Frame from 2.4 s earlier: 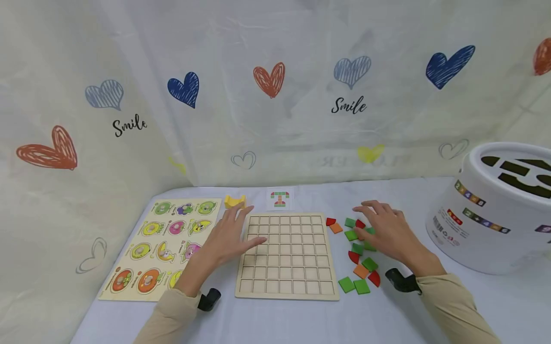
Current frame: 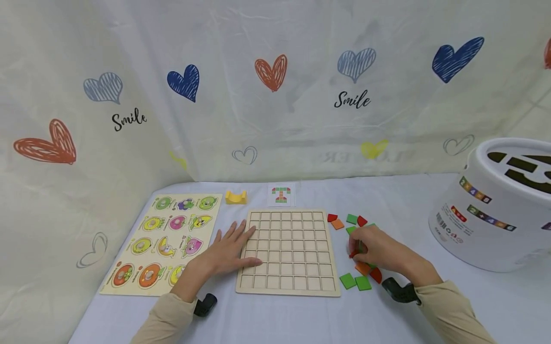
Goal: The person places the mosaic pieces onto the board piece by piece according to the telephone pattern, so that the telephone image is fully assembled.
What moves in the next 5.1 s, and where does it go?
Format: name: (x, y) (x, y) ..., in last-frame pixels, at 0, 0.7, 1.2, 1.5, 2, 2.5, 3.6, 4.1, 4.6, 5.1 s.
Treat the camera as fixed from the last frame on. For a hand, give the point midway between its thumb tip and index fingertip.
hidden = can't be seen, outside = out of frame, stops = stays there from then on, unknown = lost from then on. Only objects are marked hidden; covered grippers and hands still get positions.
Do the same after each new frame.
red quarter-circle tile: (354, 252) (339, 242) (331, 231) (333, 231) (323, 225) (309, 222) stops
right hand: (359, 260) (347, 244) (335, 234) (338, 237) (330, 229) (316, 220) (313, 221) stops

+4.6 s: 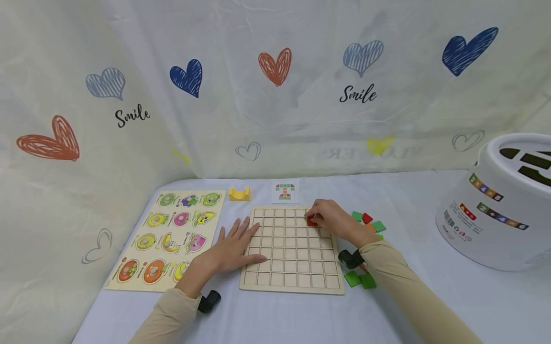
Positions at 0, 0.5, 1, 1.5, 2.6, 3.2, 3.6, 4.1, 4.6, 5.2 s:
green square tile: (378, 226) (378, 226) (377, 226) (377, 226) (383, 229) (359, 220) (322, 221) (301, 220) stops
right hand: (316, 220) (316, 221) (348, 217) (382, 231) (390, 232) (365, 226) (327, 222) (308, 218) stops

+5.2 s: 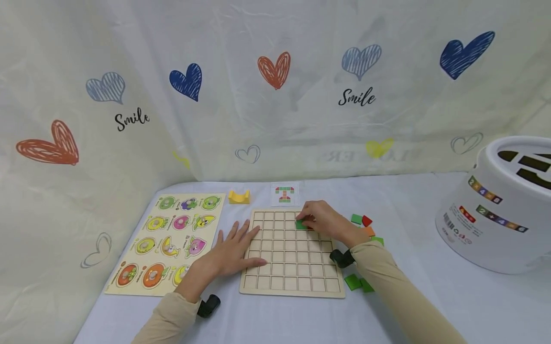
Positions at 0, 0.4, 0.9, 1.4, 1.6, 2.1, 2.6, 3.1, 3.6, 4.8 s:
green square tile: (365, 247) (365, 247) (365, 247) (365, 247) (365, 247) (365, 244) (364, 245) (362, 246) (342, 238) (290, 224)
right hand: (307, 224) (306, 224) (309, 226) (351, 239) (363, 247) (368, 252) (368, 253) (366, 254) (347, 240) (295, 223)

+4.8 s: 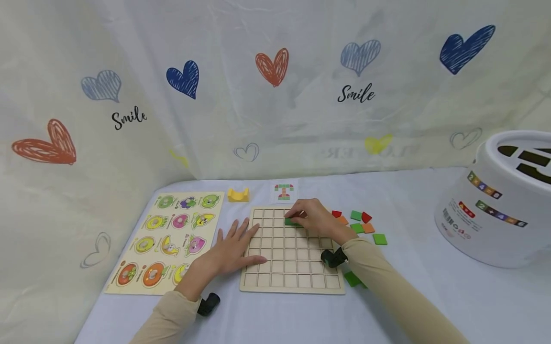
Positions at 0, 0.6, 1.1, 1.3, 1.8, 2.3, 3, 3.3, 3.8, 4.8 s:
right hand: (295, 221) (295, 221) (295, 221) (295, 221) (294, 223) (300, 223) (358, 219) stops

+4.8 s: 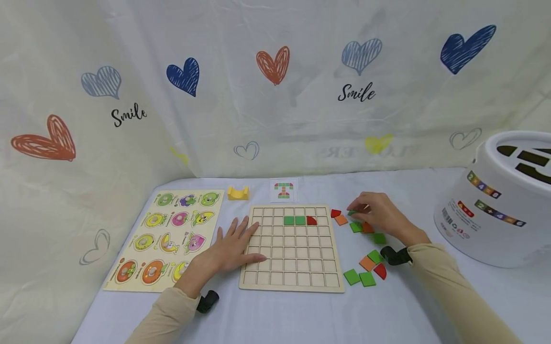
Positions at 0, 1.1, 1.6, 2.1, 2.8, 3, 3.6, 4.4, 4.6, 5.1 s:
green square tile: (352, 212) (277, 221) stops
right hand: (358, 216) (283, 221) (284, 220) (284, 218) (284, 221) (283, 221) (321, 222) (375, 222) (376, 222) (383, 221)

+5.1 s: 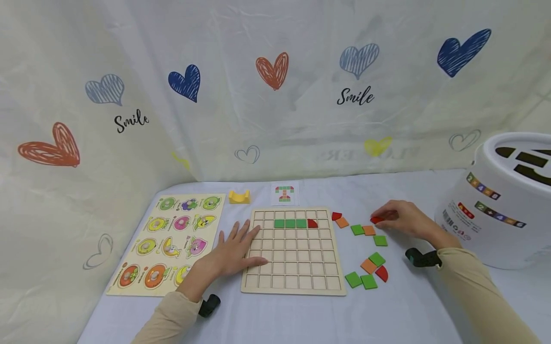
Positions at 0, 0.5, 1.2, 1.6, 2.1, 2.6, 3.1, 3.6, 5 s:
red quarter-circle tile: (376, 220) (378, 220) (336, 216) (300, 223) (272, 221) (268, 224) stops
right hand: (383, 223) (384, 223) (343, 222) (305, 229) (279, 223) (274, 224) (275, 224) stops

